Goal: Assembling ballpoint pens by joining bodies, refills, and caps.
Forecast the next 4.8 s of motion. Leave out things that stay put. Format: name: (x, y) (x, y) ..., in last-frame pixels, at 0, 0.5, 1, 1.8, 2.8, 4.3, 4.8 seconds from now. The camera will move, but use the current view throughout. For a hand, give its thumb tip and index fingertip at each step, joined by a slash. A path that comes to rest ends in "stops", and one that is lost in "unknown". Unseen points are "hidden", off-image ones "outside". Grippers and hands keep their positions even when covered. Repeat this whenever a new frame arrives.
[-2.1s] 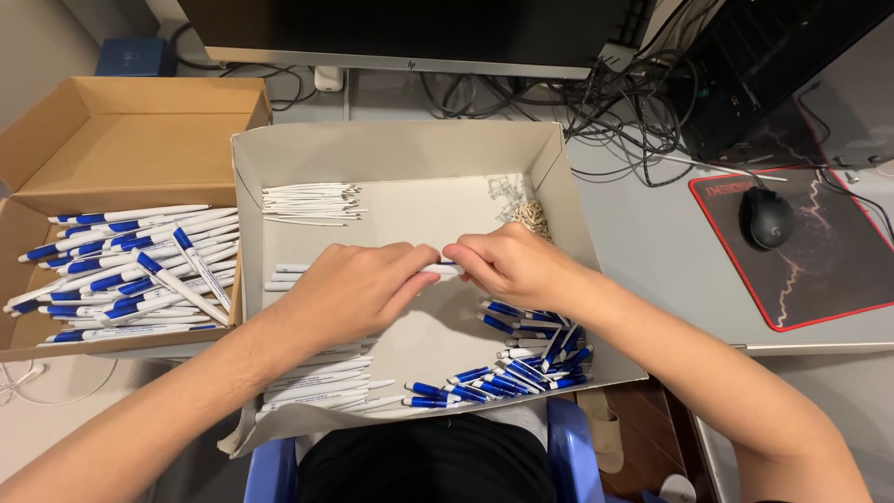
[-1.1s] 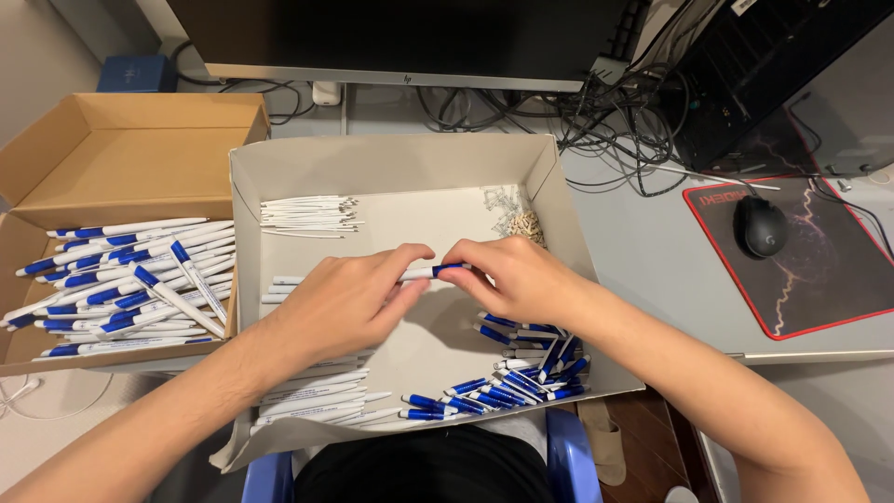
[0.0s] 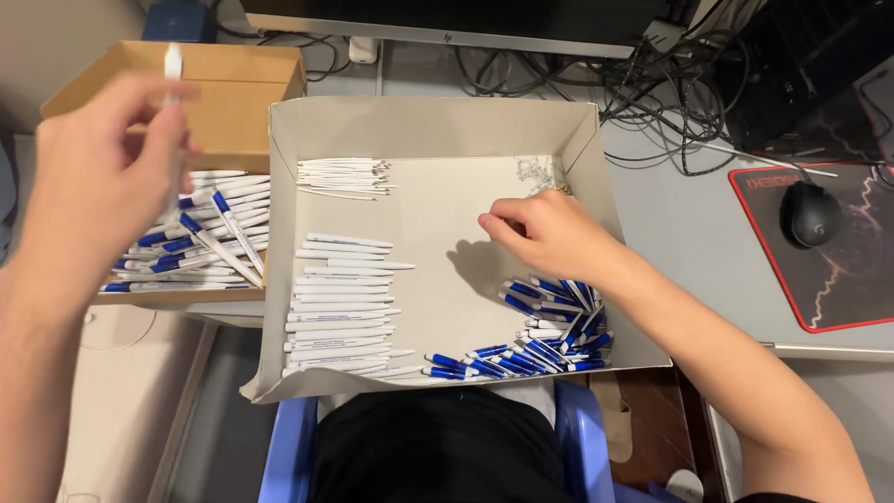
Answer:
white pen with blue cap: (172, 119) (174, 210) (221, 238) stops
thin white ink refill: hidden hidden hidden (396, 196) (503, 199) (517, 172) (481, 232)
left hand: (169, 115)/(200, 103) (163, 195)/(150, 201) (336, 210)/(340, 207) (381, 201)/(384, 198) (335, 167)/(338, 178) (451, 201)/(446, 200) (419, 236)/(431, 232)
right hand: (487, 218)/(507, 248) (493, 226)/(530, 250) (516, 226)/(520, 238) (530, 244)/(534, 241) (515, 206)/(516, 220) (530, 177)/(513, 173) (477, 229)/(464, 229)

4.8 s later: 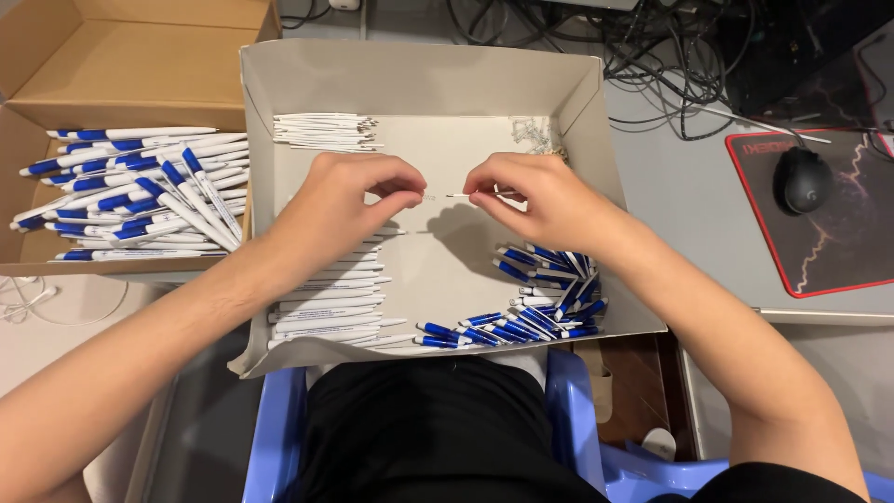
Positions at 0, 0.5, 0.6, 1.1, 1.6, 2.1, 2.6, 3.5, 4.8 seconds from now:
thin white ink refill: (482, 194) (477, 195) (477, 194) (476, 202) (485, 191) (492, 192) (525, 156) (520, 186) (496, 177)
small metal spring: (426, 197) (438, 198) (435, 196) (449, 206) (457, 192) (462, 191) (500, 149) (496, 190) hidden
white pen barrel: (343, 205) (343, 205) (343, 205) (343, 205) (343, 205) (343, 205) (345, 207) hidden (441, 189)
left hand: (416, 198)/(428, 194) (424, 201)/(434, 195) (420, 198)/(429, 190) (435, 213)/(444, 198) (343, 134)/(345, 147) (322, 194)/(327, 193) (330, 207)/(340, 204) (350, 181)/(359, 175) (409, 209)/(426, 196)
right hand: (477, 191)/(464, 191) (471, 195)/(463, 196) (473, 194)/(464, 195) (461, 204)/(450, 198) (466, 202)/(464, 191) (482, 194)/(472, 193) (525, 160)/(523, 150) (522, 195)/(514, 189) (521, 180)/(484, 159)

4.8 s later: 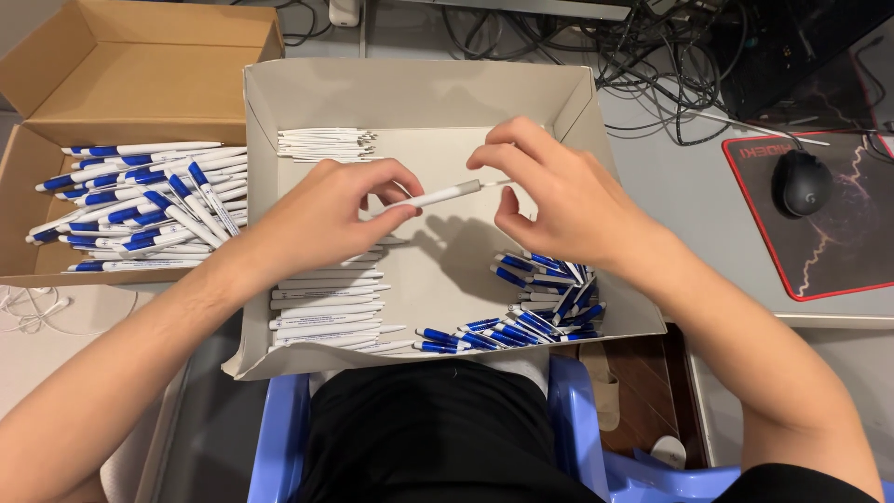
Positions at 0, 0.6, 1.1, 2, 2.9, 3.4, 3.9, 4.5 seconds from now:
white pen barrel: (434, 197) (402, 185) (407, 196) (402, 169) (429, 170) (421, 121) (435, 134) (443, 145)
blue pen cap with white clip: hidden hidden hidden (484, 218) (461, 174) (444, 143) (445, 151) (448, 152)
left hand: (405, 217)/(421, 204) (398, 221)/(407, 208) (395, 226)/(399, 225) (405, 203)/(407, 194) (473, 167)/(433, 174) (456, 148)/(429, 141) (456, 159)/(431, 153) (454, 157)/(437, 155)
right hand: (514, 187)/(476, 168) (531, 215)/(519, 214) (520, 220)/(517, 226) (481, 199)/(487, 201) (465, 167)/(468, 196) (487, 133)/(472, 129) (495, 140)/(475, 135) (476, 159)/(465, 159)

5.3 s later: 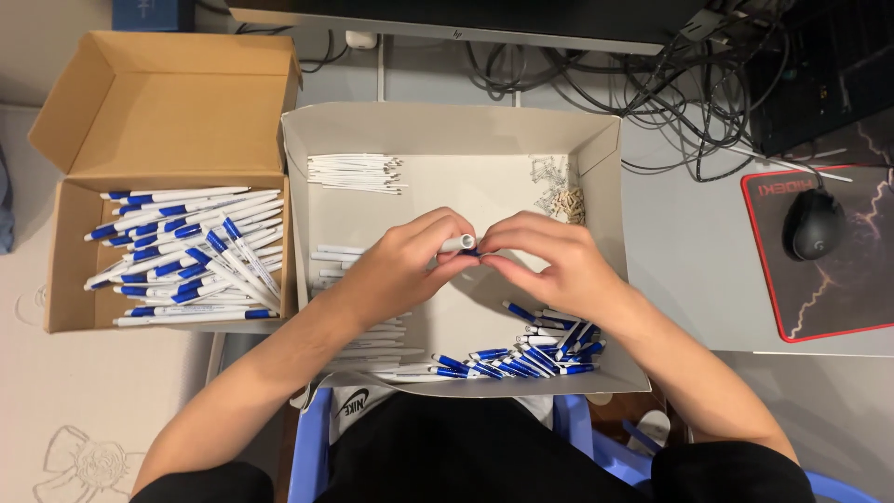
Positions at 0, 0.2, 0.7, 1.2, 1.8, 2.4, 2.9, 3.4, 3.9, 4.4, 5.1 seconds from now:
white pen barrel: (454, 243) (451, 244) (451, 266) (449, 267) (440, 254) (437, 241) (438, 250) (439, 254) (429, 237) (444, 245) (446, 253)
blue pen cap with white clip: (471, 253) (470, 259) hidden hidden (466, 280) (475, 266) (476, 272) (471, 278) (511, 239) (504, 243) (504, 245)
left hand: (477, 256)/(455, 262) (472, 265)/(454, 268) (468, 289)/(460, 288) (463, 282)/(474, 275) (467, 271)/(465, 271) (469, 281)/(424, 279) (467, 280)/(423, 281) (471, 284)/(427, 288) (431, 251)/(429, 238) (439, 251)/(450, 243) (441, 259)/(455, 251)
right hand: (487, 256)/(479, 254) (486, 268)/(480, 268) (472, 293)/(468, 284) (474, 289)/(462, 285) (472, 288)/(463, 259) (468, 297)/(471, 250) (470, 289)/(479, 261) (472, 286)/(461, 270) (516, 250)/(504, 218) (509, 244)/(491, 233) (511, 245)/(490, 236)

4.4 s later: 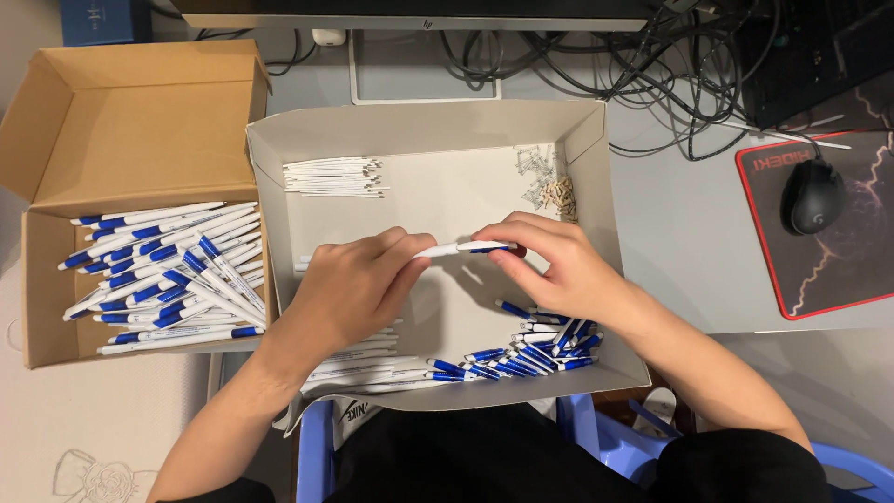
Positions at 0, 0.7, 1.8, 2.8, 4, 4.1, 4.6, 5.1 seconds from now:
white pen barrel: (425, 253) (428, 261) (430, 260) (429, 268) (432, 280) stops
blue pen cap with white clip: (487, 247) (488, 249) (484, 253) (477, 266) (477, 282) stops
left hand: (420, 260)/(431, 251) (424, 267)/(438, 258) (425, 267)/(440, 259) (438, 273)/(448, 258) (438, 281)/(443, 281) (439, 282)/(445, 281) (441, 282)/(447, 271) (440, 282)/(448, 271)
right hand: (492, 248)/(473, 237) (494, 249)/(472, 240) (492, 255)/(469, 242) (474, 287)/(469, 269) (475, 294)/(471, 273) (480, 287)/(477, 277) (473, 294)/(472, 273) (473, 297)/(471, 276)

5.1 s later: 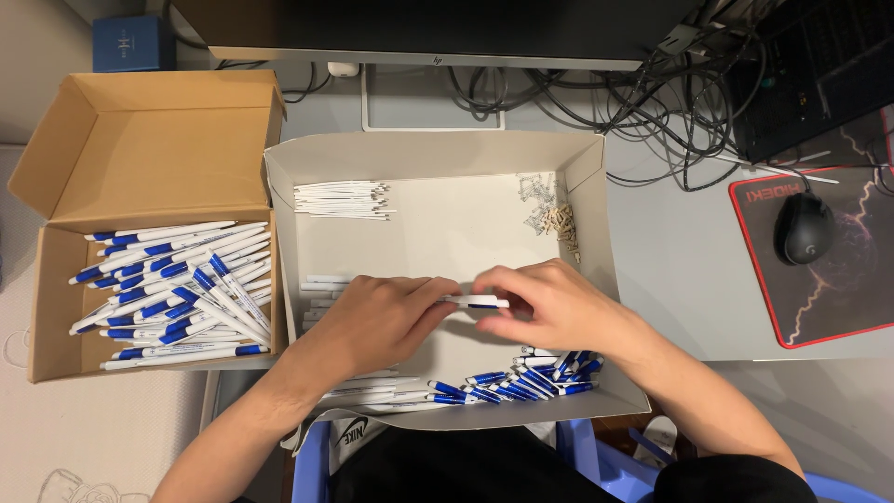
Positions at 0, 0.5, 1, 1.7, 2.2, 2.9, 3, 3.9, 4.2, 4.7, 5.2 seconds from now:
white pen barrel: (441, 299) (446, 295) (450, 287) (449, 281) (452, 289) (152, 254) (166, 279) (195, 267) stops
blue pen cap with white clip: (485, 302) (490, 296) (501, 286) (504, 278) (502, 289) (144, 203) (135, 244) (161, 232) stops
thin white ink refill: hidden hidden hidden hidden hidden hidden hidden (362, 218) (363, 227) (382, 225) (396, 223)
left hand: (447, 305)/(454, 295) (441, 301)/(458, 293) (439, 292)/(459, 285) (438, 289)/(456, 276) (436, 290)/(457, 286) (146, 256)/(165, 229) (149, 263)/(162, 255) (345, 232)/(350, 223) (346, 229)/(351, 225) (371, 225)/(373, 220) (385, 227)/(388, 225)
right hand: (479, 320)/(477, 300) (493, 289)/(502, 307) (490, 289)/(483, 293) (494, 283)/(484, 277) (492, 289)/(497, 301) (500, 279)/(494, 275) (501, 277)/(499, 280) (533, 266)/(527, 253) (541, 272)/(535, 252) (534, 278)/(529, 258) (529, 278)/(526, 257)

